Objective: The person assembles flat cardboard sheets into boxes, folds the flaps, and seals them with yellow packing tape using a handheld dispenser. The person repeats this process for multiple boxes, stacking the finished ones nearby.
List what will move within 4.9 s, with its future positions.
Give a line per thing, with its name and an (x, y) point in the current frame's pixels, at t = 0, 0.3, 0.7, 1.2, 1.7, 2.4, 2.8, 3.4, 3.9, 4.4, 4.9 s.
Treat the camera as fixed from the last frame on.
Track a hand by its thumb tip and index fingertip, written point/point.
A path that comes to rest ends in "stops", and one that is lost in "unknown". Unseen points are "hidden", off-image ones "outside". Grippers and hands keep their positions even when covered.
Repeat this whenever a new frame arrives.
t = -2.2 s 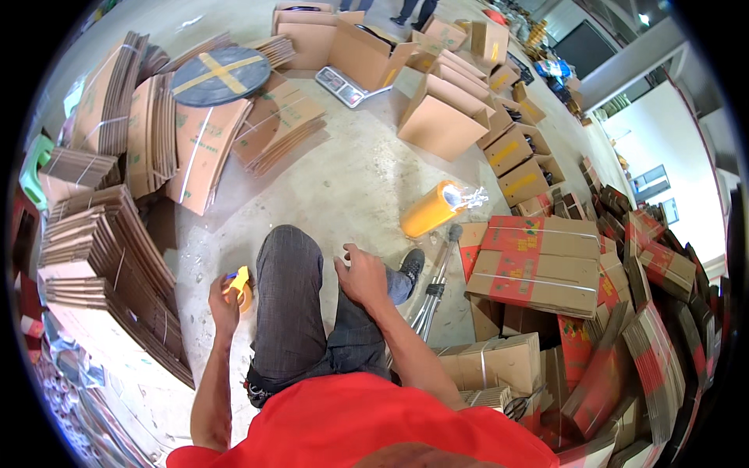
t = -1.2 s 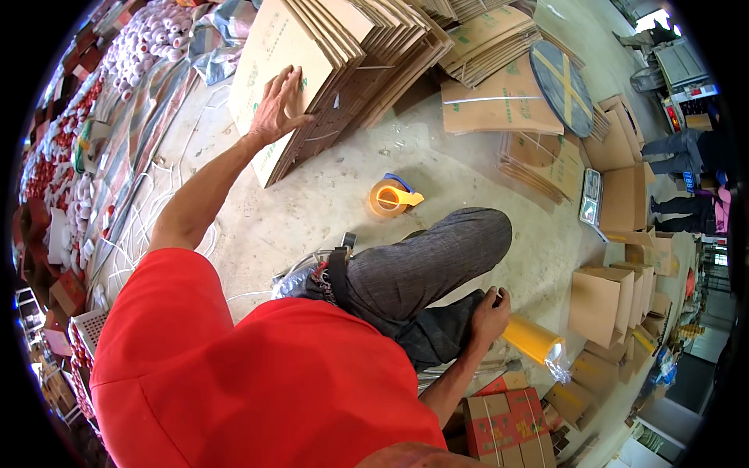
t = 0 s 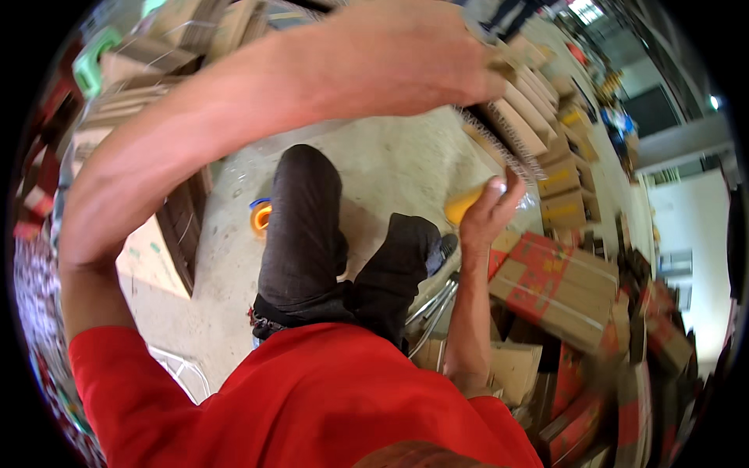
cardboard box with green print: (497, 135) (403, 145) (386, 181) (398, 174) (396, 165) (395, 155) (407, 157) (396, 161) (396, 154) (378, 152) (379, 157)
left hand: (450, 89)/(465, 82) (464, 179)/(462, 177) (435, 164)/(443, 139) (387, 107)/(354, 89) (372, 110)/(353, 100) (352, 121)/(353, 112) (385, 156)/(368, 153) (387, 152)/(361, 140) (362, 132)/(356, 105) (332, 138)/(322, 115) (415, 132)/(414, 122)
right hand: (493, 180)/(509, 161) (491, 201)/(482, 198) (459, 233)/(458, 231) (467, 223)/(466, 221) (457, 211)/(456, 208) (433, 176)/(442, 178) (421, 184)/(425, 174) (454, 169)/(448, 166) (441, 187)/(439, 189) (424, 181)/(425, 181) (423, 178)/(431, 178)

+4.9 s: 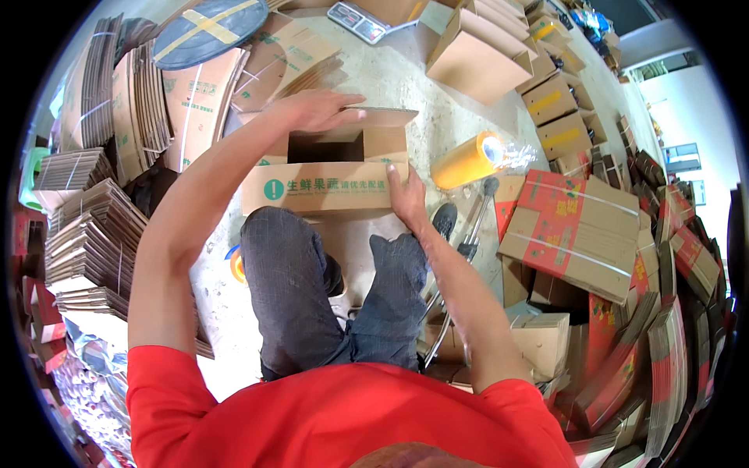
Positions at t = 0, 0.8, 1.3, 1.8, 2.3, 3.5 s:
yellow and blue tape dispenser: (236, 263) (236, 263) (236, 263) (255, 254) (254, 269) (333, 136)
cardboard box with green print: (330, 164) (322, 172) (328, 163) (330, 160) (327, 163) (305, 174)
left hand: (360, 122)/(358, 105) (353, 177)/(359, 138) (236, 212)/(223, 199) (252, 254)/(242, 242) (247, 272)/(243, 258) (337, 163)/(319, 130)
right hand: (391, 168)/(401, 160) (402, 156)/(394, 159) (409, 147)/(398, 155) (409, 146)/(401, 152) (408, 147)/(399, 152) (377, 149)/(373, 155)

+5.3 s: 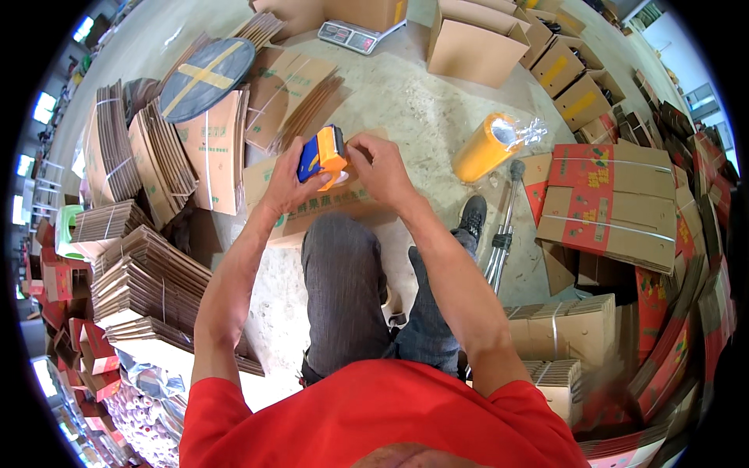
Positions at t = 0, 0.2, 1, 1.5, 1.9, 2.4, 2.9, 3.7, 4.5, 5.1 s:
yellow and blue tape dispenser: (323, 158) (322, 161) (339, 156) (353, 147) (363, 151) (376, 153) (376, 155) (376, 155) (318, 153) (360, 172)
cardboard box with green print: (318, 197) (318, 197) (318, 197) (318, 197) (318, 197) (318, 197) (342, 192) (351, 178) (322, 171) (315, 201)
left hand: (332, 175)/(311, 150) (328, 184)/(315, 151) (341, 187)/(338, 132) (339, 180)/(361, 139) (351, 178)/(370, 148) (359, 176)/(370, 154) (357, 174)/(378, 148) (360, 172)/(379, 150) (366, 170)/(369, 161) (369, 165)/(368, 163)
right hand: (351, 150)/(351, 153) (350, 161)/(351, 160) (366, 136)/(365, 146) (415, 135)/(413, 142) (452, 152)/(448, 157) (433, 172)/(431, 176) (389, 188)/(386, 195) (392, 143)/(380, 141) (397, 147)/(388, 160) (391, 152)/(399, 162)

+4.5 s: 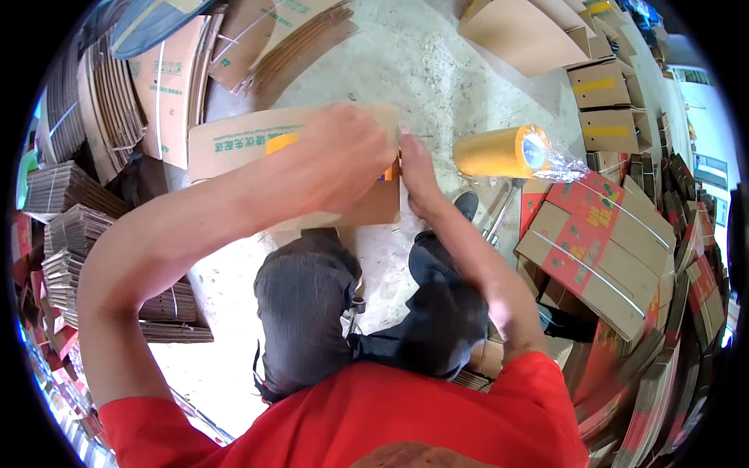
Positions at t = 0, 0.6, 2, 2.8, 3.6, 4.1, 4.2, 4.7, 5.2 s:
yellow and blue tape dispenser: (293, 146) (356, 179) (214, 209) (219, 193) (237, 248) (223, 252) stops
cardboard box with green print: (295, 166) (286, 193) (325, 169) (312, 174) (314, 172) (319, 172) (260, 186) (317, 166) (289, 183)
left hand: (358, 170)/(365, 157) (363, 161)/(361, 154) (228, 223)/(220, 194) (247, 203)/(247, 195) (237, 243)/(232, 226) (224, 174)/(222, 154) (239, 148)/(240, 130) (264, 167)/(269, 164) (182, 190)/(198, 160)
right hand: (403, 131)/(385, 141) (393, 134)/(398, 143) (458, 128)/(452, 129) (441, 145)/(452, 119) (457, 117)/(452, 115) (455, 131)/(458, 119) (440, 137)/(457, 117) (487, 130)/(478, 125) (459, 151)/(476, 142)

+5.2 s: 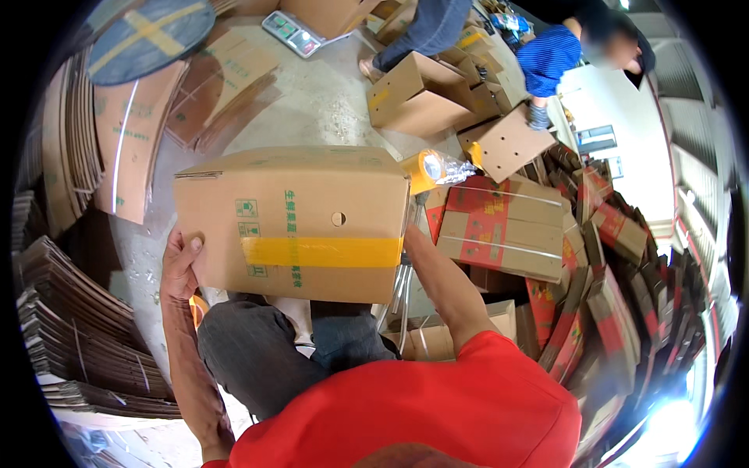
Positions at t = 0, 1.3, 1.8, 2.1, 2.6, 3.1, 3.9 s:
cardboard box with green print: (295, 222) (219, 263) (273, 242) (299, 239) (299, 228) (471, 24) hidden
left hand: (199, 240)/(201, 217) (248, 309)/(239, 310) (280, 321)/(269, 312) (286, 311)/(273, 296) (314, 319)/(304, 311) (444, 110)/(454, 70) (229, 327)/(215, 316)
right hand: (376, 193)/(384, 185) (336, 278)/(338, 267) (349, 286)/(351, 275) (357, 293)/(360, 282) (364, 295)/(367, 285) (365, 284)/(374, 273) (343, 277)/(348, 260)

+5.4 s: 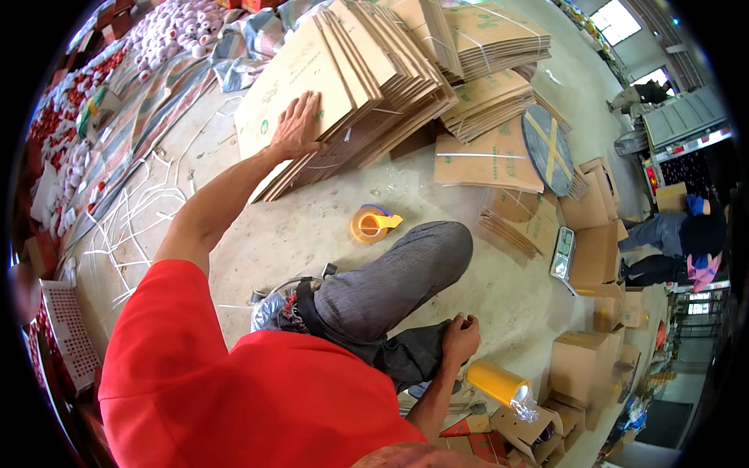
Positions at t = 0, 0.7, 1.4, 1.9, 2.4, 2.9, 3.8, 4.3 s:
cardboard box with green print: (284, 105) (284, 89) (484, 248) (574, 348) (506, 334) (509, 300) (512, 287) (505, 299)
left hand: (322, 146)/(315, 94) (275, 120)/(279, 92) unknown
right hand: (461, 315)/(470, 317) (460, 315)/(468, 318) (468, 313)/(478, 309) (580, 392)/(601, 413) (483, 378)/(489, 381) (504, 368)/(500, 365) (507, 358)/(514, 356) (513, 360)/(511, 363)

